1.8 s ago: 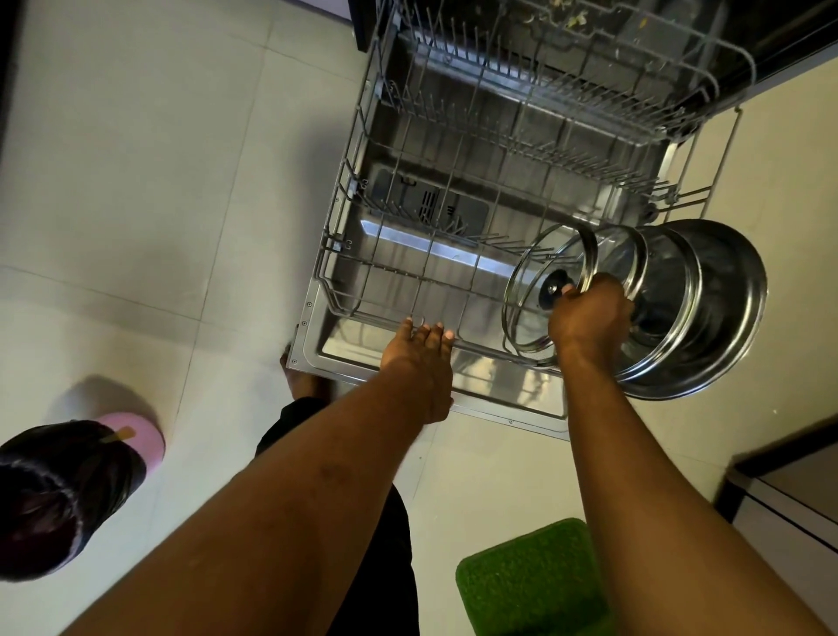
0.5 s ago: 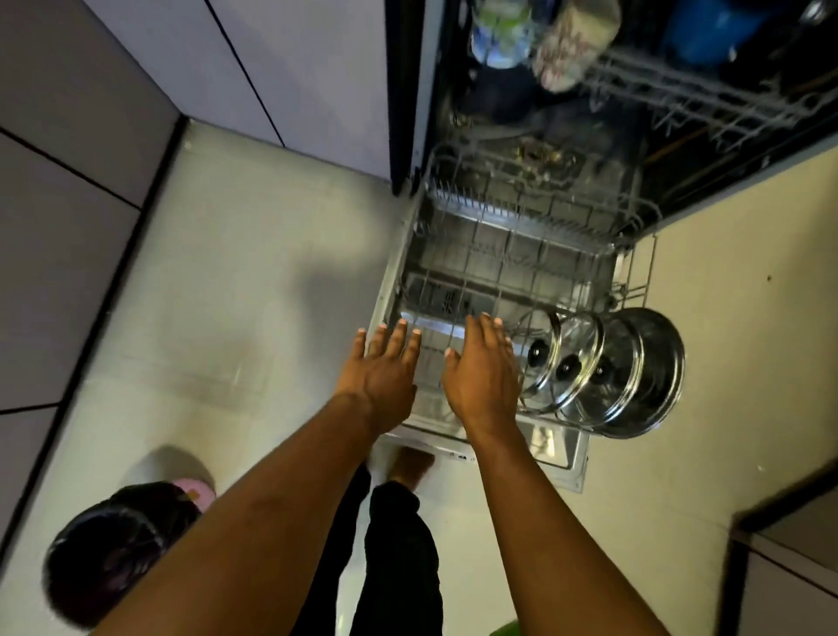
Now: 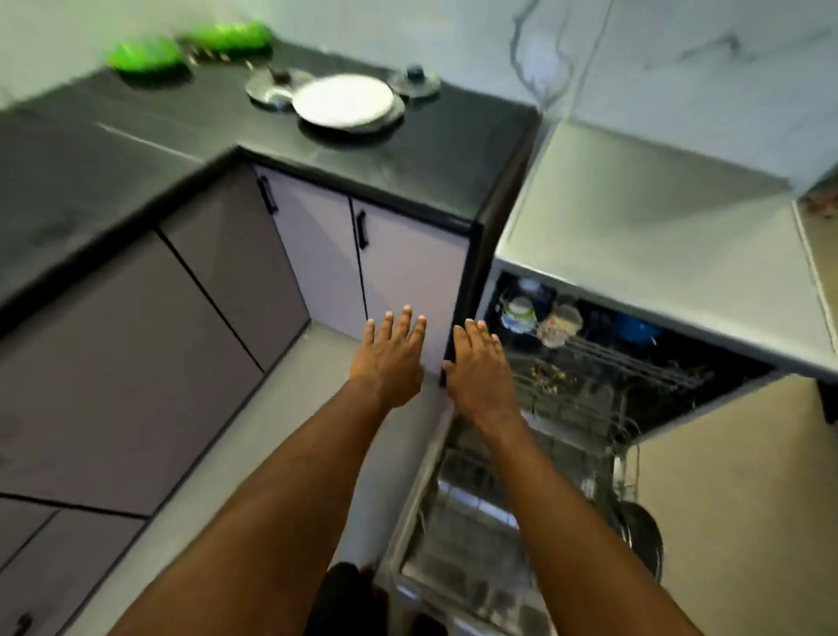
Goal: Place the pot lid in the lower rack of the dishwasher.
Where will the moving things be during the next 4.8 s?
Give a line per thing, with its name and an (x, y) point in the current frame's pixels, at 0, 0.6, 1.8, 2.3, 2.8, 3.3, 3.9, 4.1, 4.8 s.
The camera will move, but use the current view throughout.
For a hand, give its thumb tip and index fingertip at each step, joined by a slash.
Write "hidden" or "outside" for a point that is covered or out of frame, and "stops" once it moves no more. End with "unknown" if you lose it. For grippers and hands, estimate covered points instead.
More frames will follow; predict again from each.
glass pot lid with black knob: (278, 87) (278, 87) (278, 87) (278, 87) (296, 62) (312, 56) (308, 21) (308, 19) (311, 54)
left hand: (423, 360)/(419, 309) (277, 189)/(271, 144) (260, 130)/(243, 107) (269, 129)/(267, 114) (268, 113)/(264, 86) (274, 105)/(275, 92) (272, 113)/(273, 90) (272, 107)/(267, 78) (274, 103)/(258, 70)
right hand: (447, 358)/(459, 321) (310, 176)/(319, 135) (272, 104)/(265, 94) (272, 86)/(263, 78) (288, 95)/(280, 86) (292, 85)/(288, 79) (310, 45)/(304, 27) (319, 22)/(324, 2) (323, 72)/(335, 70)

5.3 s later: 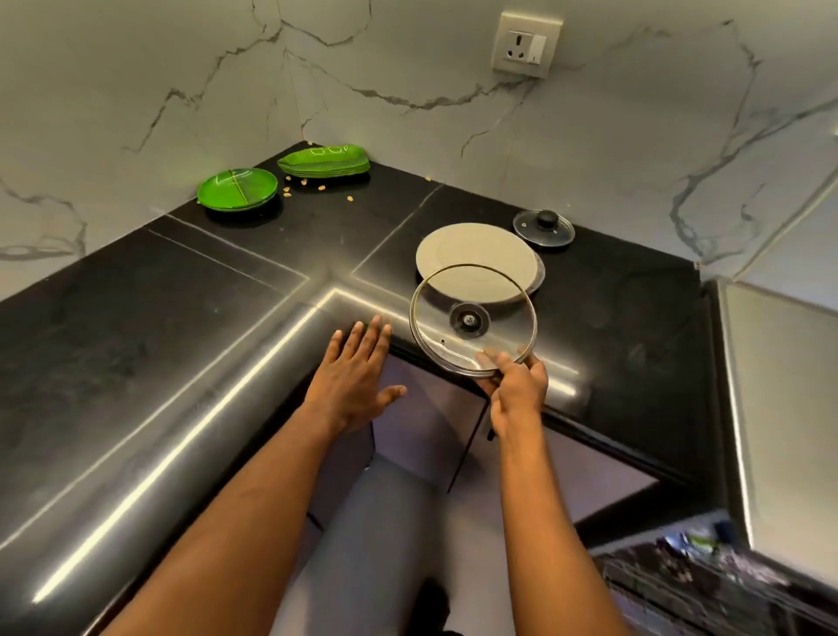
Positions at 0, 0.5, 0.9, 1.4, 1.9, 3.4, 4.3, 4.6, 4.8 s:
glass pot lid with black knob: (473, 320) (547, 555) outside outside outside outside outside outside outside
left hand: (406, 382)/(385, 319) (447, 608)/(429, 516) outside outside outside outside outside outside outside
right hand: (492, 355)/(512, 346) (578, 601)/(599, 585) outside outside outside outside outside outside outside

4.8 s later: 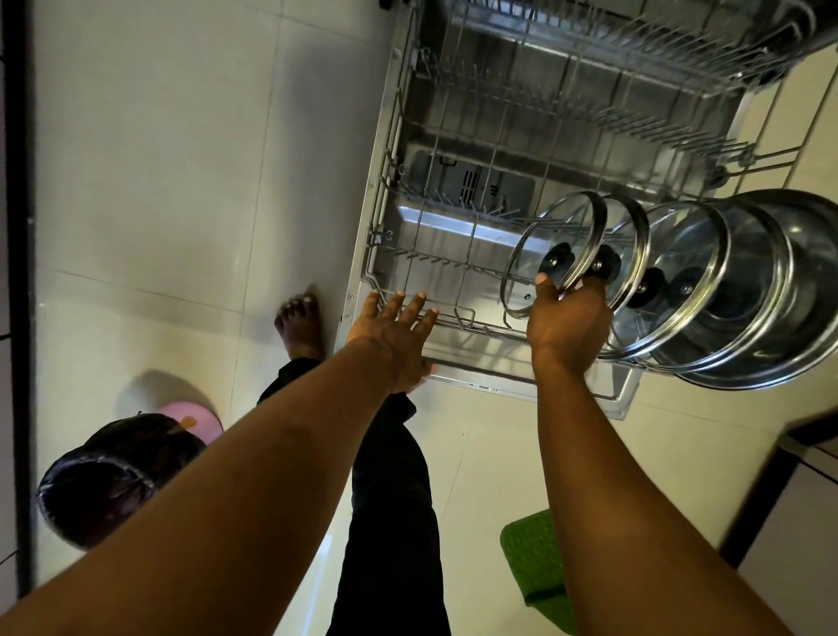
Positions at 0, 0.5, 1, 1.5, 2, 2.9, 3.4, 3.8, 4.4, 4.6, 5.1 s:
left hand: (437, 359)/(436, 301) (393, 319)/(383, 232) unknown
right hand: (549, 274)/(574, 282) (455, 291)/(509, 262) unknown

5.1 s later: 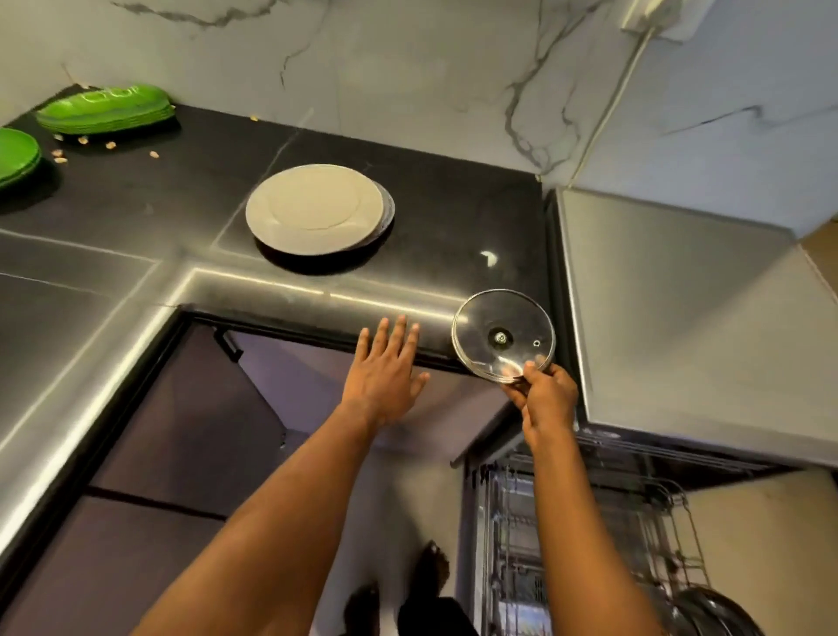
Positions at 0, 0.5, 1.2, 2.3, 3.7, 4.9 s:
small glass pot lid: (503, 336) (562, 509) outside outside outside hidden
left hand: (428, 369)/(414, 320) (479, 532)/(470, 470) outside outside outside outside/(463, 599)
right hand: (525, 366)/(530, 357) (599, 557)/(605, 548) outside outside outside outside/(528, 589)

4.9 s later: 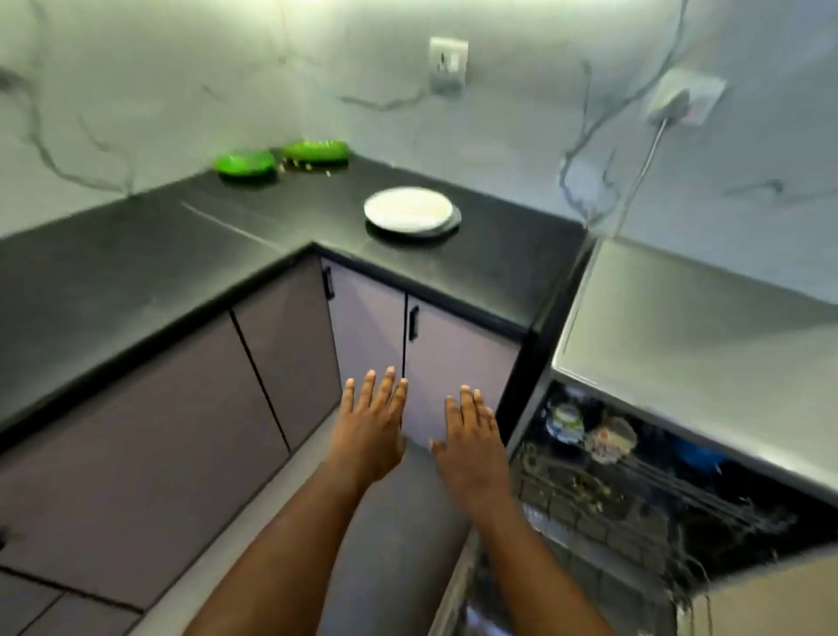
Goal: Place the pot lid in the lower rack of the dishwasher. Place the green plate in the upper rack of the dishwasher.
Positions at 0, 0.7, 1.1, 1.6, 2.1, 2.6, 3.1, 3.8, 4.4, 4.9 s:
round green plate: (245, 163) (245, 163) (245, 163) (245, 163) (245, 163) (244, 159) (239, 149) (280, 159) (318, 186) (317, 246)
left hand: (405, 426)/(401, 371) (214, 231)/(203, 175) (222, 214)/(208, 171) (237, 213)/(218, 182) (248, 219)/(228, 197) (248, 220)/(230, 196) (248, 219)/(231, 196) (257, 207)/(241, 181) (282, 230)/(263, 200) (262, 301)/(249, 261)
right hand: (429, 470)/(452, 420) (246, 221)/(254, 173) (265, 234)/(266, 200) (266, 191)/(264, 168) (259, 186)/(256, 171) (260, 178)/(256, 175) (251, 161)/(245, 162) (289, 182)/(291, 192) (325, 212)/(325, 221) (322, 286)/(325, 290)

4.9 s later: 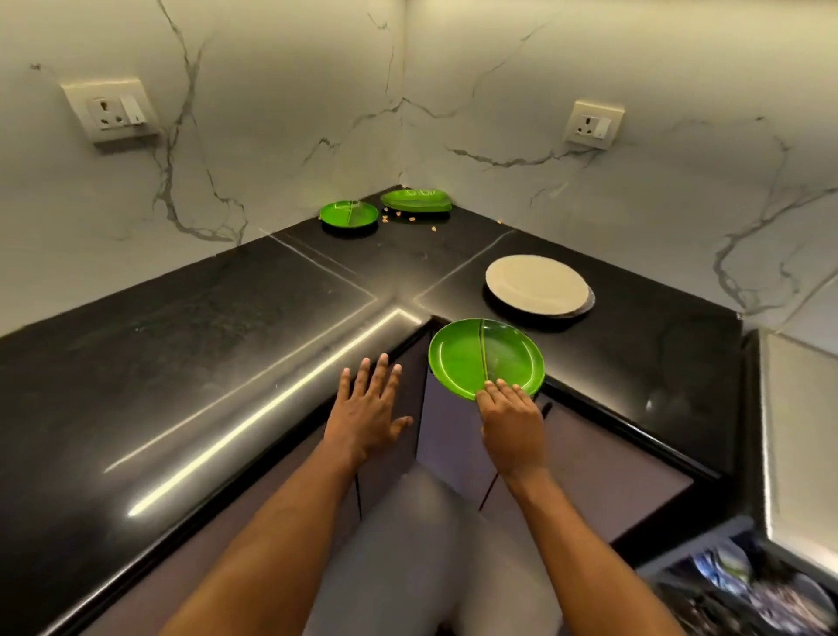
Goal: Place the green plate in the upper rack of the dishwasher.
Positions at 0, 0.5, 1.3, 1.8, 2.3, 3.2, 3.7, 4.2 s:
round green plate: (486, 358) (538, 576) outside outside outside outside outside outside
left hand: (412, 416)/(396, 362) (453, 609)/(442, 530) outside outside outside outside outside outside
right hand: (492, 410)/(485, 407) outside outside outside outside outside outside outside

